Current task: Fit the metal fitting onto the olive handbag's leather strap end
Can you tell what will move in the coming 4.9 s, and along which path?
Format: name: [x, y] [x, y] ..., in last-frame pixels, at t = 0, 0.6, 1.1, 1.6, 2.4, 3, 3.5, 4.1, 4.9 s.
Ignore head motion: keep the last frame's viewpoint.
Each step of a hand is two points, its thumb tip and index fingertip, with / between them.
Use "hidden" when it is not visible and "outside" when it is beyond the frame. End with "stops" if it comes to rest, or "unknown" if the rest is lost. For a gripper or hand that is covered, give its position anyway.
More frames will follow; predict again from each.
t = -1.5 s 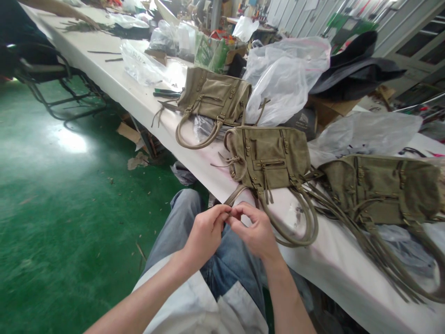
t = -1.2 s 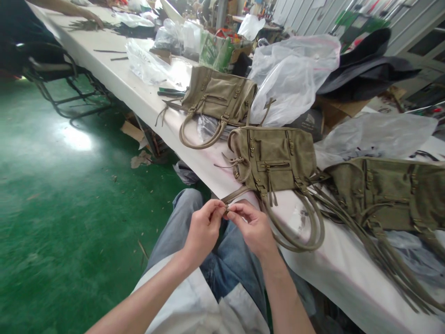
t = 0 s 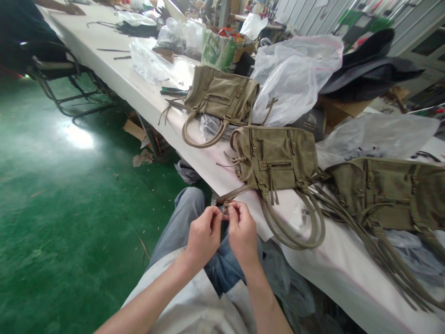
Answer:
left hand: [220, 216]/[221, 219] [220, 211]/[225, 216] [220, 215]/[225, 225] [217, 225]/[214, 243] [218, 225]/[216, 239] [216, 233]/[215, 248] [217, 204]/[223, 213] [227, 205]/[217, 219] [228, 208]/[227, 221]
right hand: [231, 207]/[229, 207] [229, 209]/[227, 209] [217, 209]/[221, 207] [217, 209]/[218, 209] [222, 205]/[221, 205] [224, 193]/[217, 203] [222, 202]/[215, 203] [222, 204]/[226, 209] [227, 195]/[222, 205]

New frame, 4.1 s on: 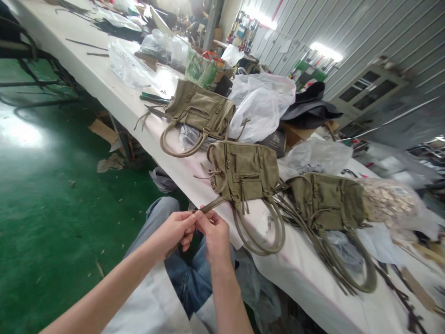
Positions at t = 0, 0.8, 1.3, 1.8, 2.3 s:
left hand: [201, 214]/[190, 229] [202, 217]/[200, 230] [197, 234]/[198, 239] [196, 236]/[192, 246] [189, 240]/[195, 245]
right hand: [197, 213]/[200, 218] [202, 204]/[196, 215] [196, 221]/[190, 217] [194, 214]/[193, 213] [197, 215]/[193, 212]

